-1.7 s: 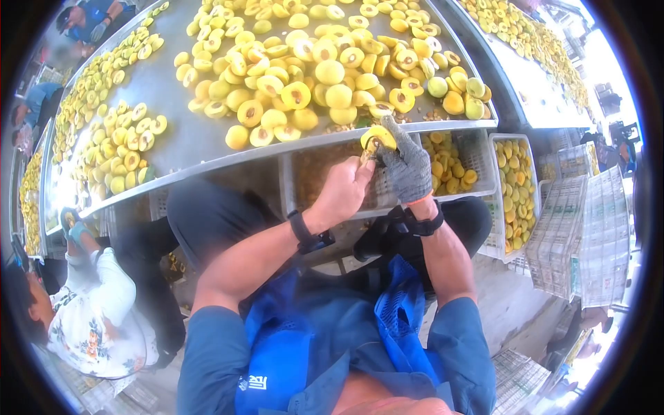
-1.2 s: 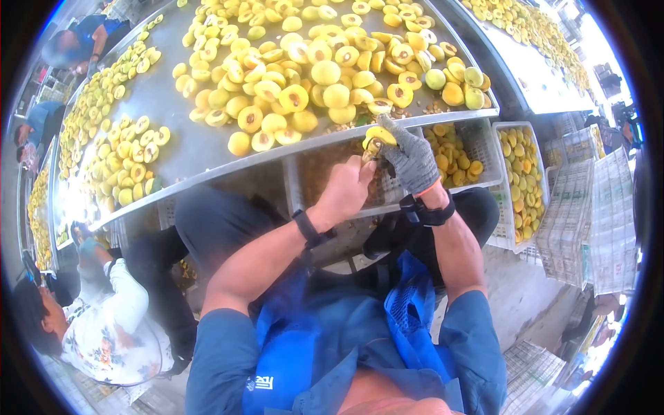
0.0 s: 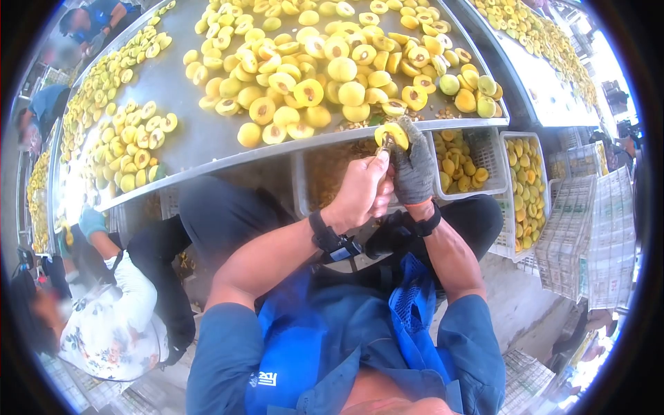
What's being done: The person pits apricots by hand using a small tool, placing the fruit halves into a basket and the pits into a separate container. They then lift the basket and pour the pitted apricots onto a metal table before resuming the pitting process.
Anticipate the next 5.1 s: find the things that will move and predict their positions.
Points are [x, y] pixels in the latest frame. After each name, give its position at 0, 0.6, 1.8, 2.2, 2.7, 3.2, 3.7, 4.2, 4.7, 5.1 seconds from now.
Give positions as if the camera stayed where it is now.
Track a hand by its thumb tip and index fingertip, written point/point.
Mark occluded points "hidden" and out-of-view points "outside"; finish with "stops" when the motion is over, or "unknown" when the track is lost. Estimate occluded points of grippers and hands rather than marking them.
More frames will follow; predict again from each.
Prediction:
small pitting tool with wooden handle: [384, 151] [383, 154] [382, 178] [376, 185] [342, 163] [361, 158] [369, 151] [369, 150] [368, 150] [377, 162]
yellow apricot half: [391, 134] [393, 133] [392, 151] [393, 158] [431, 151] hidden hidden hidden hidden hidden
yellow apricot half: [414, 98] [414, 98] [414, 98] [414, 98] [414, 98] [413, 95] [399, 114] [378, 132] [376, 133] [385, 145]
left hand: [385, 154]/[386, 174] [385, 154]/[388, 177] [384, 169]/[381, 196] [376, 171]/[376, 200] [352, 167]/[334, 170] [355, 173]/[345, 168] [369, 159]/[370, 173] [370, 157]/[372, 175] [370, 155]/[372, 176] [380, 165]/[380, 186]
right hand: [391, 146]/[404, 119] [396, 147]/[404, 120] [397, 161]/[393, 137] [402, 164]/[394, 140] [438, 151]/[437, 138] [415, 95]/[422, 89] [396, 122]/[402, 96] [378, 146]/[392, 114] [381, 147]/[388, 116] [392, 152]/[387, 124]

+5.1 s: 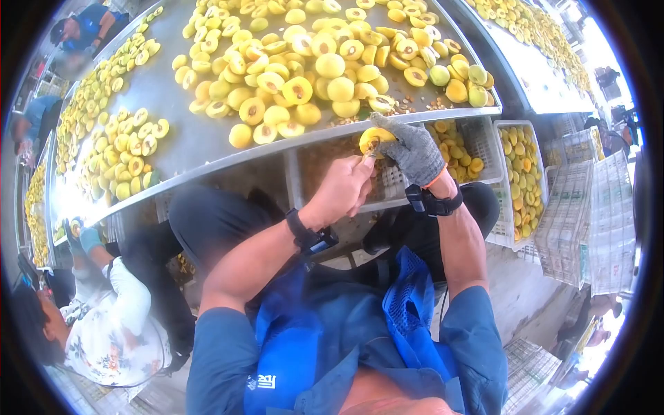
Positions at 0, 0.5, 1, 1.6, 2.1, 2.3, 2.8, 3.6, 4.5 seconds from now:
small pitting tool with wooden handle: [368, 157] [371, 156] [373, 165] [365, 169] [364, 167] [360, 166] [351, 160] [347, 169] [368, 149]
yellow apricot half: [376, 139] [379, 137] [375, 145] [373, 143] [371, 151] [367, 153] [391, 145] hidden hidden
yellow apricot half: [415, 76] [415, 76] [415, 76] [415, 76] [415, 76] [415, 76] [415, 76] [416, 76] [381, 123]
left hand: [372, 159]/[373, 180] [374, 159]/[373, 181] [377, 164]/[375, 190] [365, 158]/[366, 184] [369, 170]/[355, 186] [367, 169]/[352, 179] [351, 164]/[334, 177] [348, 178]/[337, 174] [364, 160]/[366, 177]
right hand: [383, 146]/[377, 117] [387, 146]/[381, 117] [385, 152]/[375, 121] [377, 155]/[370, 124] [379, 157]/[370, 134] [374, 161]/[361, 137] [390, 150]/[387, 128] [424, 77]/[429, 75] [383, 131]/[380, 105]

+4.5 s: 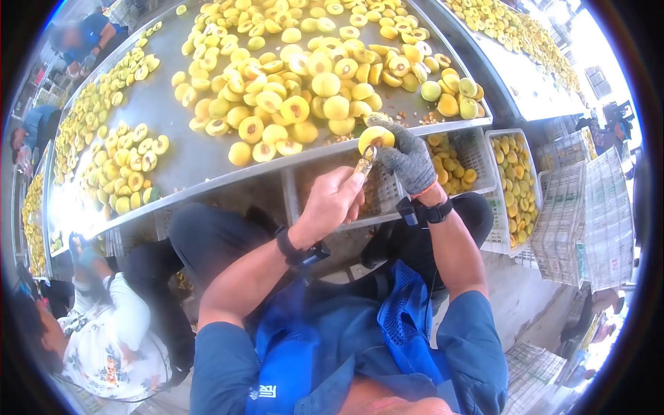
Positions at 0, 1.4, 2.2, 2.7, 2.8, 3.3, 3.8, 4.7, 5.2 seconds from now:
small pitting tool with wooden handle: [364, 165] [375, 180] [378, 173] [379, 188] [375, 192] [340, 192] [343, 192] [259, 56] [237, 24]
yellow apricot half: [376, 139] [389, 163] [389, 156] [388, 166] [386, 166] [424, 160] hidden hidden hidden
pile of apricot halves: [301, 68] [301, 68] [301, 68] [301, 68] [301, 68] [301, 68] [301, 68] [287, 17] [280, 14]
left hand: [361, 175]/[363, 191] [372, 183]/[369, 202] [375, 178]/[374, 200] [377, 185]/[375, 208] [375, 184]/[375, 209] [345, 197]/[326, 197] [349, 202]/[335, 196] [225, 67]/[223, 57] [243, 25]/[239, 26]
right hand: [378, 147]/[375, 122] [391, 171]/[383, 141] [390, 163]/[391, 131] [386, 172]/[382, 151] [384, 173]/[380, 149] [419, 162]/[420, 150] [445, 142]/[451, 121] [389, 35]/[399, 7] [346, 7]/outside

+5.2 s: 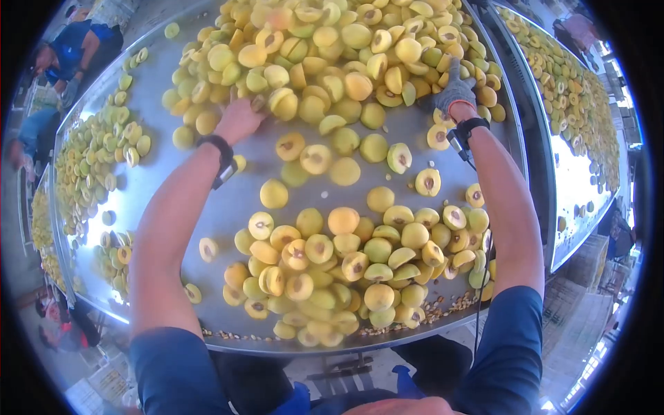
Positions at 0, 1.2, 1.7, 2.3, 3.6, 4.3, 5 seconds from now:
small pitting tool with wooden handle: [256, 104] [279, 77] [333, 158] [322, 295] [274, 368] outside [370, 400]
yellow apricot half: hidden hidden hidden [326, 231] [321, 197] outside outside
pile of apricot halves: [332, 135] [320, 184] [337, 251] [352, 301] [337, 300] stops
left hand: [266, 112]/[259, 103] [287, 87]/[277, 81] [332, 170]/[337, 141] [328, 298]/[335, 272] [287, 373]/[283, 357] outside/[374, 414] [378, 408]/[378, 392]
right hand: [431, 97]/[455, 57] [342, 51]/[346, 19] [372, 161]/[374, 135] [409, 270]/[403, 247] [331, 179]/[329, 164] [404, 414]/[415, 401] [380, 399]/[382, 385]

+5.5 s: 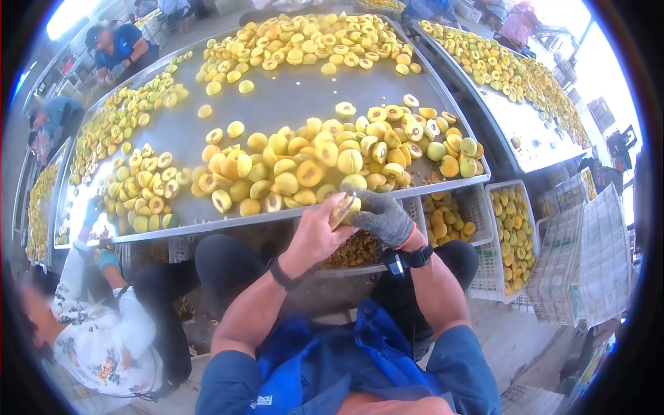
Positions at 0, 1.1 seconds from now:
small pitting tool with wooden handle: [341, 210] [354, 212]
yellow apricot half: [350, 207] [365, 198]
left hand: [352, 228]/[347, 195] [354, 224]/[354, 231]
right hand: [353, 218]/[346, 193] [366, 207]/[371, 185]

